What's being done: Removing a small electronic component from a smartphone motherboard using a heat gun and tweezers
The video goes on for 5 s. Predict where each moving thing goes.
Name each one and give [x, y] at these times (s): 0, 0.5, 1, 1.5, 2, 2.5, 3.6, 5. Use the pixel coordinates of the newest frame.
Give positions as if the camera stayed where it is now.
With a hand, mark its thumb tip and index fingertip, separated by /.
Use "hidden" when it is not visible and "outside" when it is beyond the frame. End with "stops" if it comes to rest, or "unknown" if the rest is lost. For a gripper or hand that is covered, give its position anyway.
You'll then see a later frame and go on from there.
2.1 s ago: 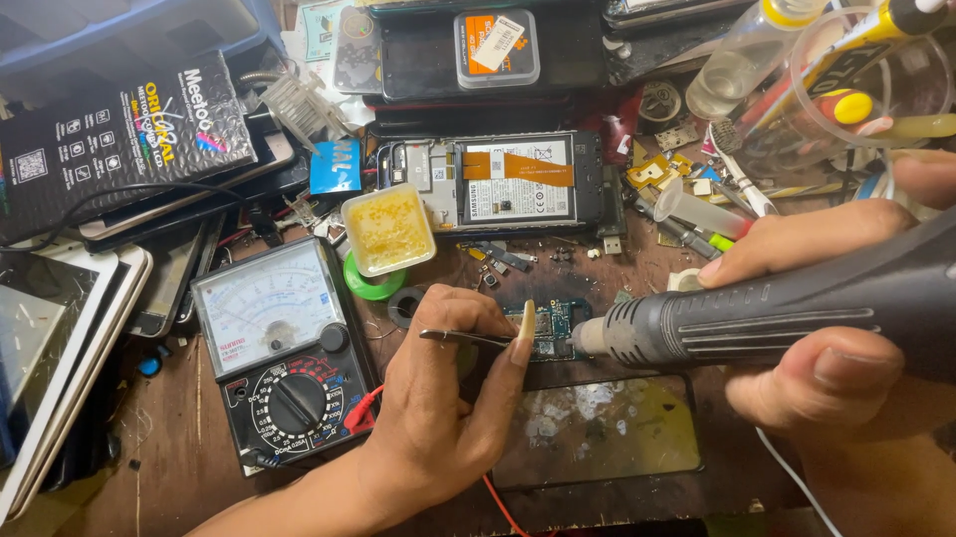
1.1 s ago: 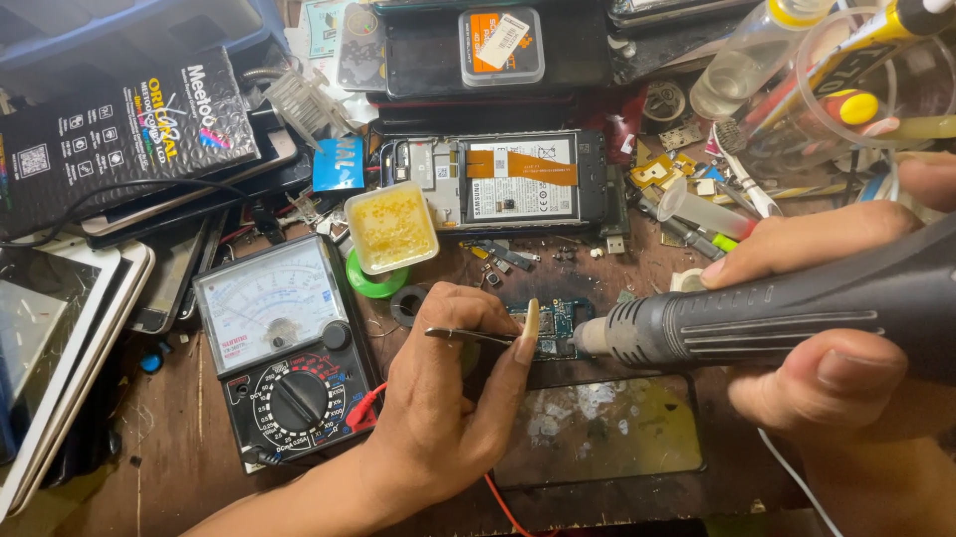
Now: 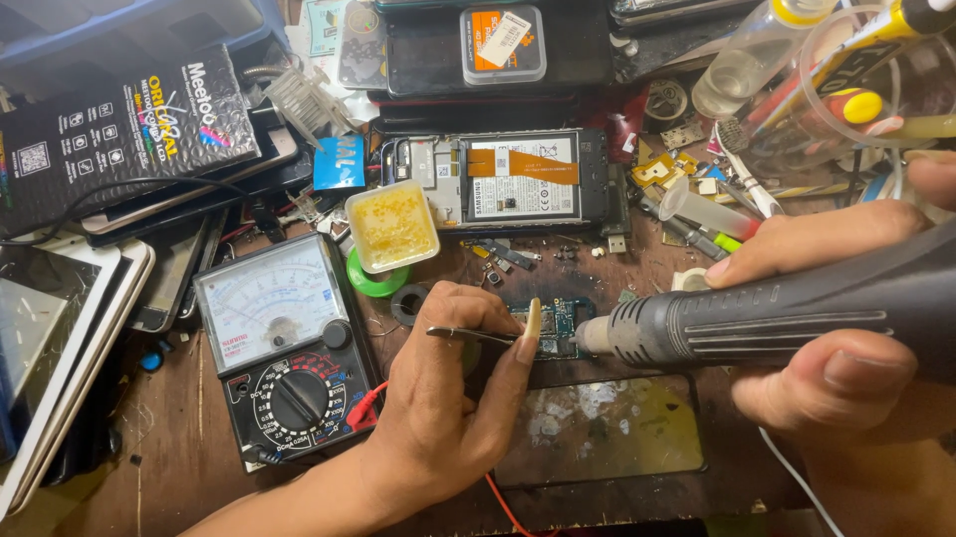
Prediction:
right hand: [833, 327]/[725, 302] [846, 331]/[723, 302] [814, 318]/[729, 324] [839, 327]/[731, 301] [819, 329]/[728, 310] [818, 316]/[729, 306] [858, 352]/[759, 306] [842, 334]/[713, 304]

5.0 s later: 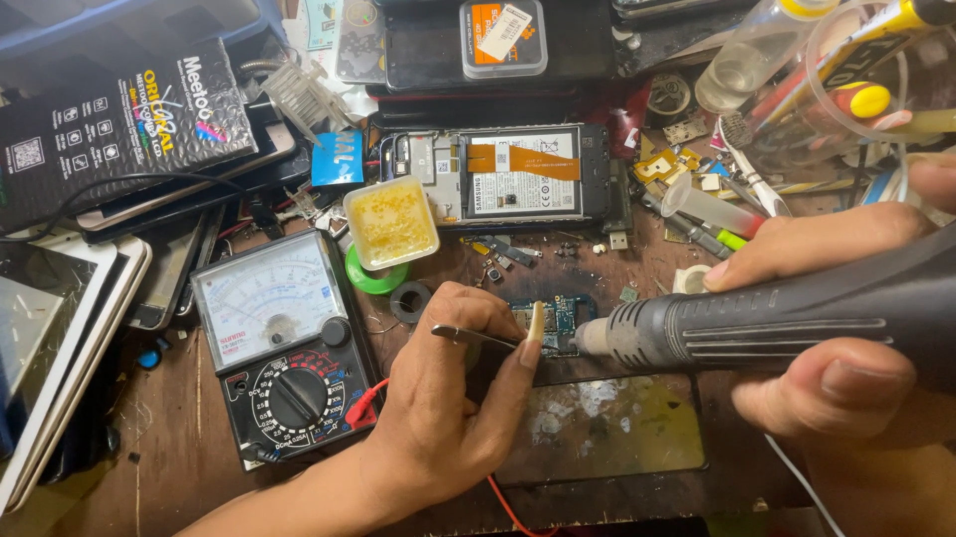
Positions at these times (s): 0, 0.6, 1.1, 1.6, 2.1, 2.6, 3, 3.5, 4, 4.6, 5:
metal tweezers: [488, 340] [489, 339] [491, 340] [487, 340] [506, 346] [507, 346] [507, 345] [507, 346] [506, 344] [465, 341] [464, 338]
left hand: [526, 343]/[506, 330] [526, 343]/[508, 330] [528, 343]/[508, 330] [527, 342]/[507, 327] [541, 353]/[520, 334] [542, 351]/[522, 331] [542, 350]/[519, 329] [540, 351]/[521, 331] [540, 351]/[521, 327] [508, 342]/[489, 328] [505, 341]/[486, 327]
right hand: [852, 333]/[718, 302] [809, 338]/[725, 307] [849, 349]/[757, 303] [836, 334]/[753, 301] [843, 309]/[832, 338] [808, 329]/[747, 284] [792, 310]/[759, 287] [839, 321]/[760, 299] [788, 319]/[750, 283] [791, 331]/[743, 300] [780, 332]/[739, 300]

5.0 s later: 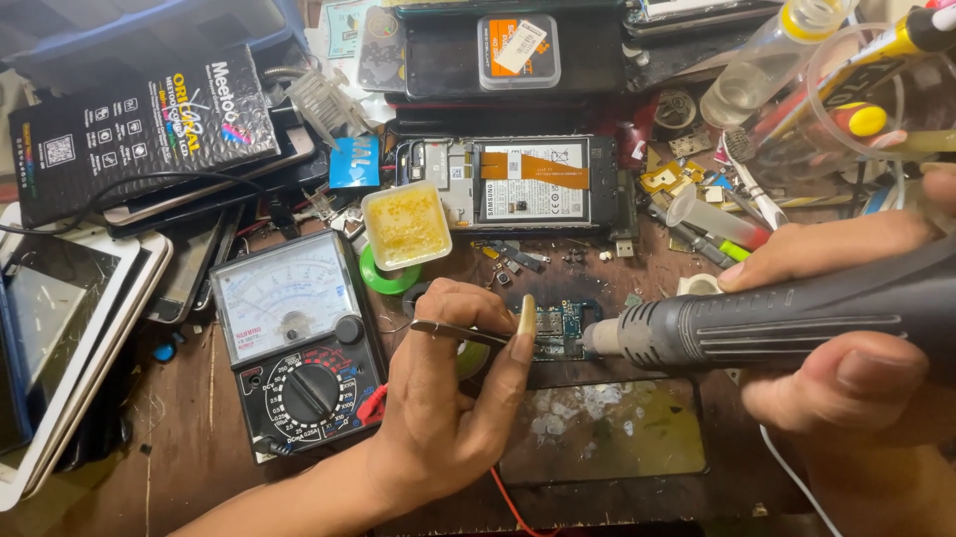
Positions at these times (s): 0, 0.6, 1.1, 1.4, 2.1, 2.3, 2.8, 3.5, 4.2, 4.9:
black heat gun: [787, 316] [779, 325] [778, 316] [784, 324] [828, 298] [837, 301] [822, 312] [810, 311] [803, 311] [800, 322]
left hand: [517, 340]/[500, 326] [522, 340]/[504, 327] [525, 340]/[507, 330] [522, 337]/[507, 328] [511, 320]/[493, 314] [514, 322]/[492, 317] [508, 333]/[495, 320] [522, 337]/[503, 330] stops
right hand: [780, 336]/[741, 306] [804, 327]/[723, 324] [815, 319]/[721, 309] [860, 341]/[726, 294] [832, 298]/[748, 324] [831, 294]/[752, 308] [823, 299]/[739, 317] [842, 310]/[757, 330] [821, 305]/[739, 310] [815, 318]/[735, 315]

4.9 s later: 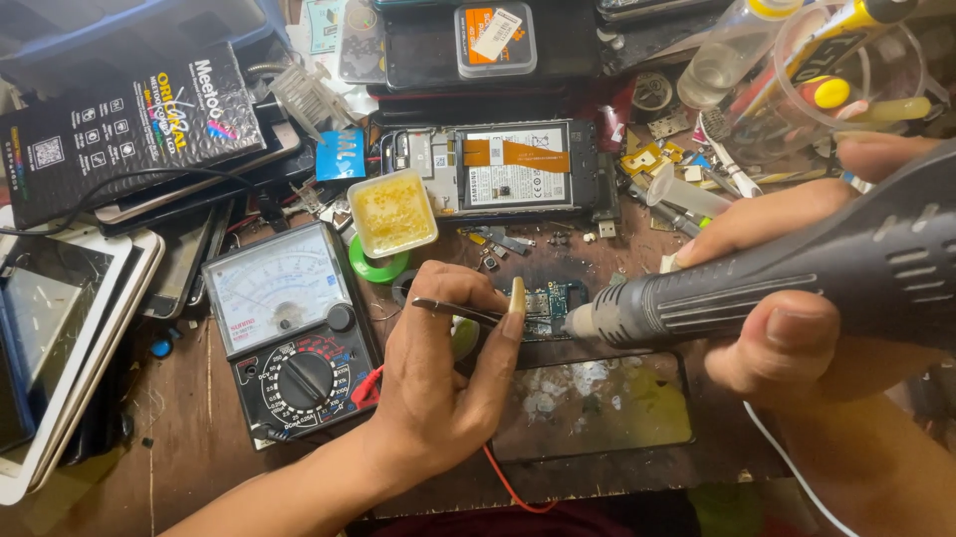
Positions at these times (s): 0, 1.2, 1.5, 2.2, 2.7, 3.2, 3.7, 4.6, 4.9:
right hand: [774, 277]/[707, 284] [784, 263]/[723, 295] [758, 286]/[712, 289] [757, 289]/[697, 286] [773, 282]/[697, 272] [773, 276]/[691, 271] [769, 289]/[688, 278] [769, 281]/[693, 273] [787, 294]/[692, 275]

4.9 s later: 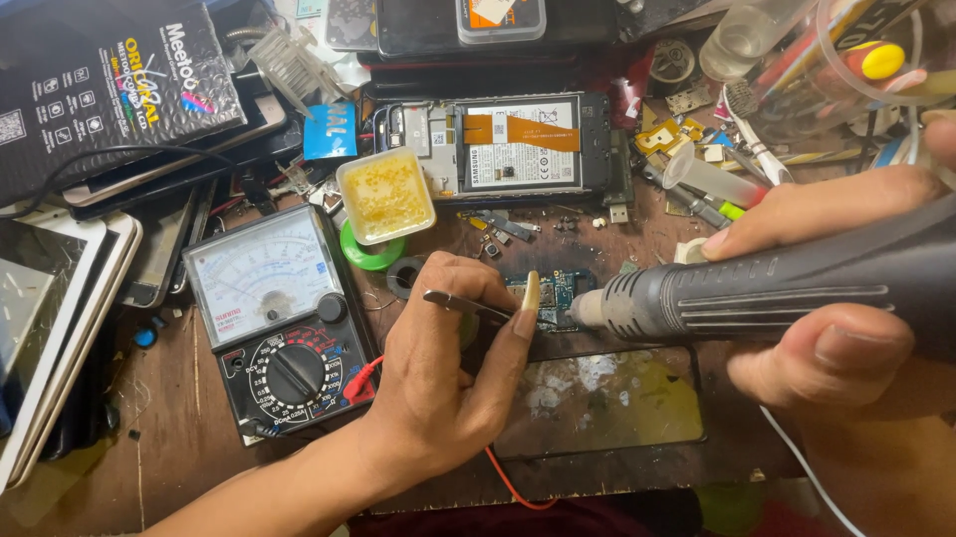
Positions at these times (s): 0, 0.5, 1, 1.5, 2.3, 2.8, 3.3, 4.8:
right hand: [835, 298]/[716, 269] [788, 293]/[736, 340] [777, 298]/[725, 317] [792, 289]/[738, 323] [817, 289]/[748, 278] [793, 287]/[743, 262] [833, 290]/[740, 299] [799, 295]/[761, 300]

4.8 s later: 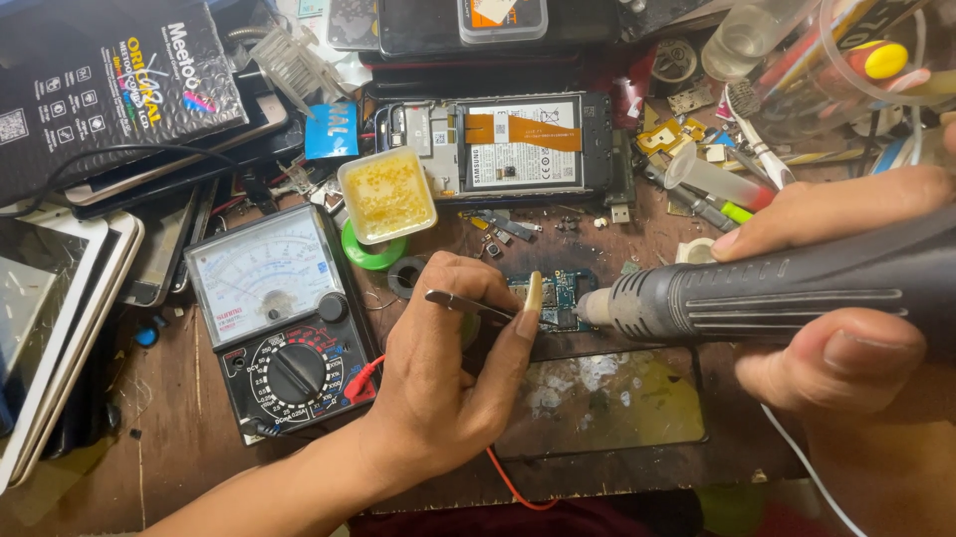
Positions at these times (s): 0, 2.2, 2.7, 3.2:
metal tweezers: [485, 309] [488, 342] [486, 338] [478, 334]
left hand: [525, 311]/[507, 301] [524, 340]/[501, 331] [524, 337]/[502, 328] [521, 332]/[497, 325]

